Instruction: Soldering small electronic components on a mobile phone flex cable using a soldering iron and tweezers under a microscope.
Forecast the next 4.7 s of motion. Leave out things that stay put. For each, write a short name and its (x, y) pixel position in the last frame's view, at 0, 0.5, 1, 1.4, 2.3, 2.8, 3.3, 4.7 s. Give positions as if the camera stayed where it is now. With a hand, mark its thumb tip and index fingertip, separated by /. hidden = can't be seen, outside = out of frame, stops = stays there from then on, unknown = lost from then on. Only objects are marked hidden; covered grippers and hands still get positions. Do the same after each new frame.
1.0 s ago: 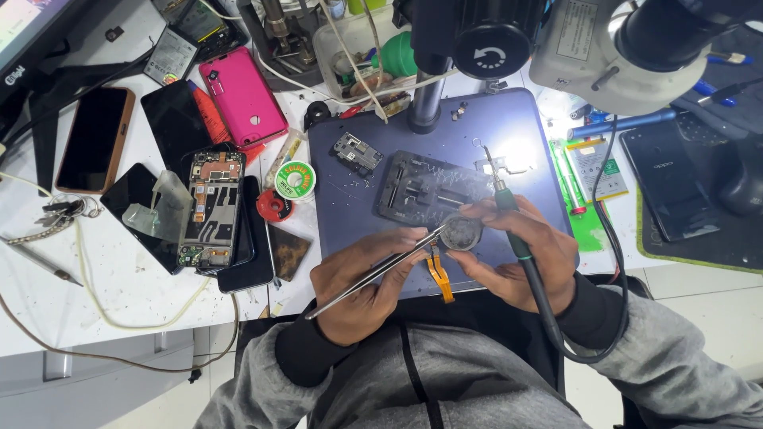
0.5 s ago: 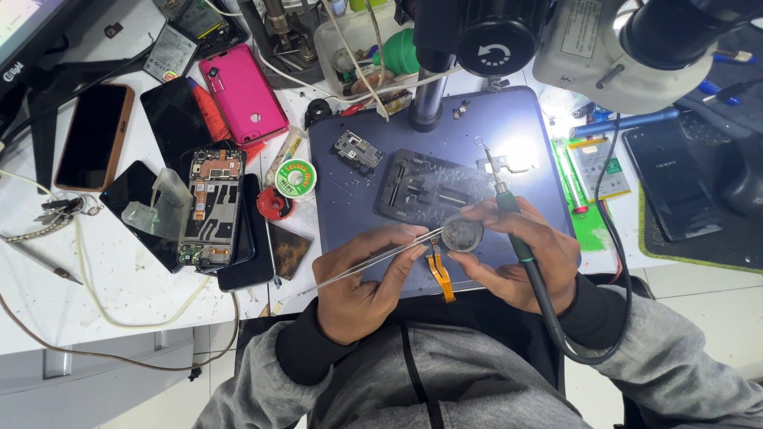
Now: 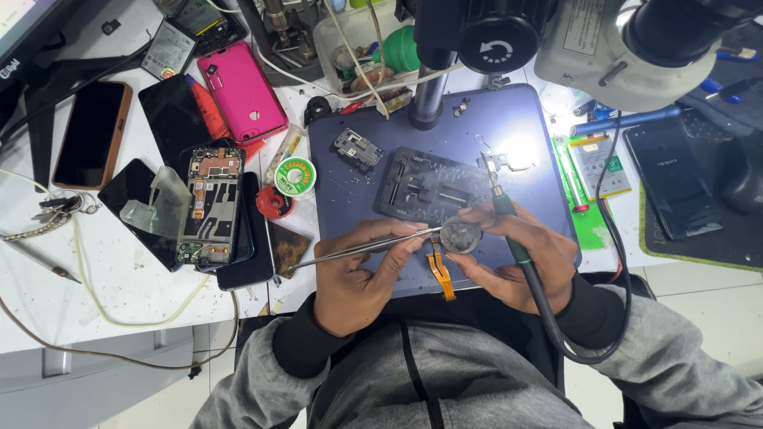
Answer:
metal tweezers: (365, 248) (384, 284) (391, 295) (366, 243) (364, 241) (403, 264) (375, 255) (296, 182)
green-handled soldering iron: (521, 256) (521, 256) (506, 265) (492, 267) (559, 245) (532, 279) (525, 272) (602, 262)
small round solder paste tin: (460, 234) (462, 233) (456, 235) (447, 240) (508, 221) (535, 205) stops
left hand: (420, 237)/(417, 225) (436, 254)/(435, 239) (437, 261)/(440, 243) (414, 240)/(414, 236) (411, 250)/(410, 241) (453, 265)/(448, 252) (416, 252)/(409, 245) (284, 210)/(270, 223)
right hand: (452, 250)/(481, 223) (456, 246)/(482, 224) (452, 251)/(466, 240) (445, 260)/(452, 254) (504, 232)/(536, 203) (484, 267)/(484, 257) (494, 256)/(486, 250) (549, 246)/(550, 238)

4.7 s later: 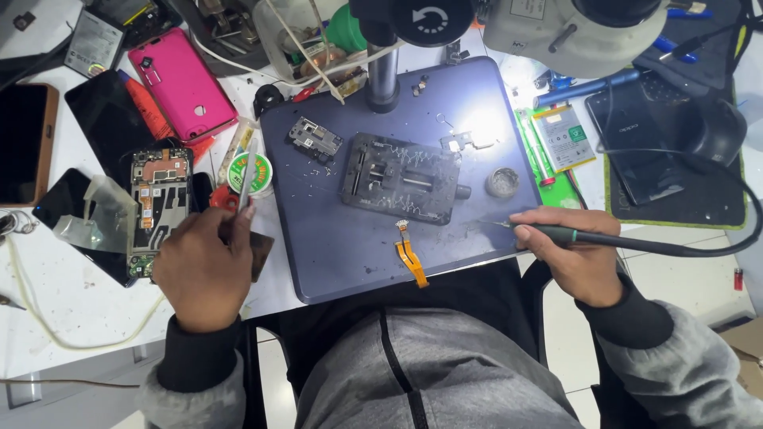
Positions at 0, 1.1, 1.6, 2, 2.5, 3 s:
metal tweezers: (248, 179) (233, 203) stops
green-handled soldering iron: (565, 236) (553, 239) (551, 238) (551, 239) (550, 243) (499, 274)
left hand: (238, 210)/(224, 225) (407, 262)/(405, 224) (398, 248)/(397, 219) (384, 239)/(392, 224) (408, 257)/(394, 245) (399, 231)/(402, 229)
right hand: (513, 224)/(513, 215) (499, 225)/(497, 221) (502, 226)/(497, 221) (500, 225)/(496, 222) (501, 234)/(502, 227) (449, 262)/(453, 251)

